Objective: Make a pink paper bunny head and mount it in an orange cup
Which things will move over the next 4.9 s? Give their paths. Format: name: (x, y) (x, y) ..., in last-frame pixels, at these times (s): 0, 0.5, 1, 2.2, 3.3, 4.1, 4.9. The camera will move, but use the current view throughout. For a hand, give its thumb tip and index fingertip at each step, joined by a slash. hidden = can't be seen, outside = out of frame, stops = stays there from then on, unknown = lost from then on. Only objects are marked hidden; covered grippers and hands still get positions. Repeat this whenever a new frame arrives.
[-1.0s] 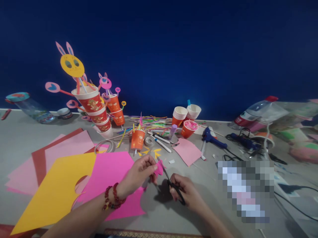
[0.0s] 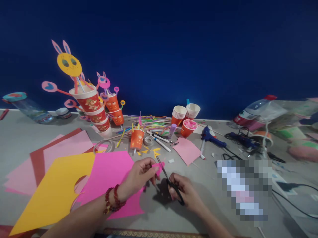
black-handled scissors: (168, 182) (168, 181) (169, 182) (183, 173) (166, 181) stops
small bright pink paper piece: (159, 169) (158, 167) (156, 165) (165, 179) (157, 164) stops
left hand: (160, 166)/(157, 173) (158, 164)/(155, 170) (156, 161)/(154, 167) (168, 182)/(165, 183) (160, 165)/(157, 169) (160, 165)/(156, 168) (160, 164)/(155, 166)
right hand: (168, 187)/(175, 189) (169, 187)/(175, 190) (167, 185)/(175, 190) (168, 180)/(174, 173) (165, 190)/(169, 189) (165, 188)/(170, 188) (164, 189)/(172, 190)

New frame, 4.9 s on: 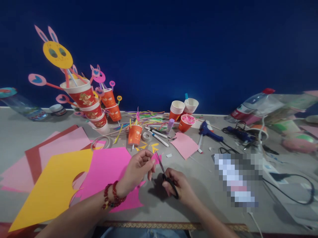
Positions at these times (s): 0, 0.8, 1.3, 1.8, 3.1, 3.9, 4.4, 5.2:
black-handled scissors: (164, 175) (165, 176) (166, 177) (176, 171) (164, 177) (161, 176) stops
small bright pink paper piece: (156, 159) (157, 160) (157, 160) (160, 168) (155, 160) stops
left hand: (158, 159)/(153, 161) (158, 160)/(154, 167) (157, 161)/(153, 169) (156, 174)/(161, 172) (155, 159)/(152, 166) stops
right hand: (162, 182)/(170, 184) (165, 183)/(170, 184) (164, 184)/(169, 186) (171, 178)/(170, 173) (161, 184)/(165, 184) (159, 184)/(160, 184) (158, 183)/(161, 184) (160, 184)/(164, 186)

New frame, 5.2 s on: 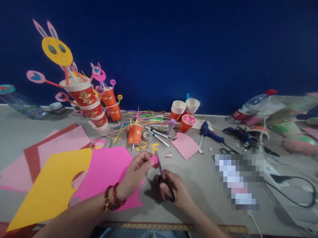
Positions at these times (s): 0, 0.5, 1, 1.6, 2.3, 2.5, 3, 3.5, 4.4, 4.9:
black-handled scissors: (162, 177) (163, 177) (163, 177) (165, 179) (164, 178) (165, 178) (165, 177) (181, 169) (165, 178) (165, 177)
small bright pink paper piece: (154, 160) (153, 161) (153, 160) (154, 163) (155, 164) (155, 164) (155, 163) (161, 170) (157, 163) (156, 164)
left hand: (156, 159)/(151, 165) (154, 159)/(151, 165) (154, 158)/(151, 164) (155, 160)/(152, 166) (155, 161)/(152, 166) (155, 161)/(151, 166) (155, 161)/(151, 165) (163, 171)/(158, 173) (158, 162)/(154, 166) (158, 162)/(154, 165)
right hand: (161, 185)/(164, 187) (161, 185)/(168, 187) (161, 186)/(169, 186) (162, 190)/(170, 186) (161, 189)/(170, 186) (161, 189)/(170, 187) (160, 187)/(171, 186) (165, 174)/(171, 166) (161, 185)/(166, 185) (161, 185)/(168, 185)

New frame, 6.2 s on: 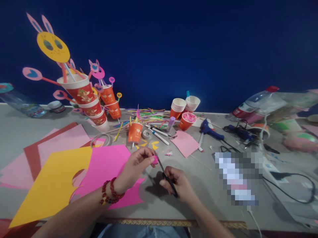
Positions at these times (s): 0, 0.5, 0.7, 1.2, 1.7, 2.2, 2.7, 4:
black-handled scissors: (165, 175) (166, 173) (167, 174) (165, 175) (164, 176) (170, 171) (176, 169) (168, 175)
small bright pink paper piece: (155, 160) (154, 159) (154, 159) (155, 162) (155, 162) (156, 163) (165, 174) (158, 165)
left hand: (155, 157)/(152, 160) (154, 156)/(151, 159) (155, 156)/(151, 159) (157, 159)/(153, 162) (157, 159)/(153, 162) (158, 160)/(155, 163) (167, 173)/(167, 174) (160, 163)/(156, 165)
right hand: (159, 182)/(171, 182) (158, 180)/(173, 181) (162, 179)/(172, 181) (160, 186)/(171, 182) (158, 186)/(171, 182) (164, 175)/(169, 178) (165, 174)/(168, 175) (162, 182)/(170, 180)

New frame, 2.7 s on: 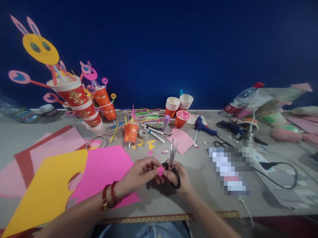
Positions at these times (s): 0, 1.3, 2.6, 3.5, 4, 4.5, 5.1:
black-handled scissors: (171, 165) (164, 172) (162, 174) (165, 168) (172, 167) (173, 163) (173, 164)
small bright pink paper piece: (160, 171) (154, 163) (151, 162) (153, 161) (161, 169) (163, 172) (163, 173)
left hand: (162, 169)/(163, 171) (155, 160)/(152, 163) (152, 161)/(151, 161) (155, 159)/(151, 161) (162, 169)/(158, 171) (160, 170)/(160, 171) (161, 171)/(161, 172)
right hand: (161, 171)/(164, 172) (158, 178)/(166, 177) (155, 181)/(166, 178) (158, 172)/(167, 174) (159, 172)/(163, 172) (162, 171)/(163, 175) (162, 171)/(163, 175)

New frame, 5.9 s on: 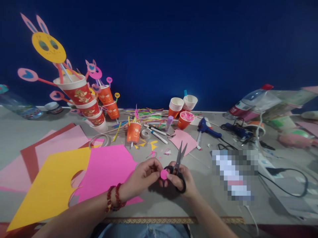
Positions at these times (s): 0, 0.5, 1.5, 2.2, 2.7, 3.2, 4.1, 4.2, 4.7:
black-handled scissors: (177, 168) (166, 177) (165, 177) (166, 178) (170, 172) (176, 170) (176, 168) stops
small bright pink paper piece: (164, 175) (154, 156) (155, 158) (154, 157) (155, 157) (165, 169) stops
left hand: (164, 172)/(162, 173) (152, 154)/(151, 156) (153, 157)/(152, 160) (152, 156)/(150, 160) (152, 156)/(151, 161) (164, 168)/(162, 173) (164, 167)/(162, 174) (163, 168)/(162, 174) (160, 163)/(162, 173)
right hand: (163, 177)/(167, 176) (166, 187)/(163, 186) (163, 187)/(166, 186) (161, 185)/(169, 184) (164, 180)/(171, 183) (163, 173)/(168, 174) (163, 174)/(166, 174) (163, 174)/(167, 174) (165, 172)/(168, 174)

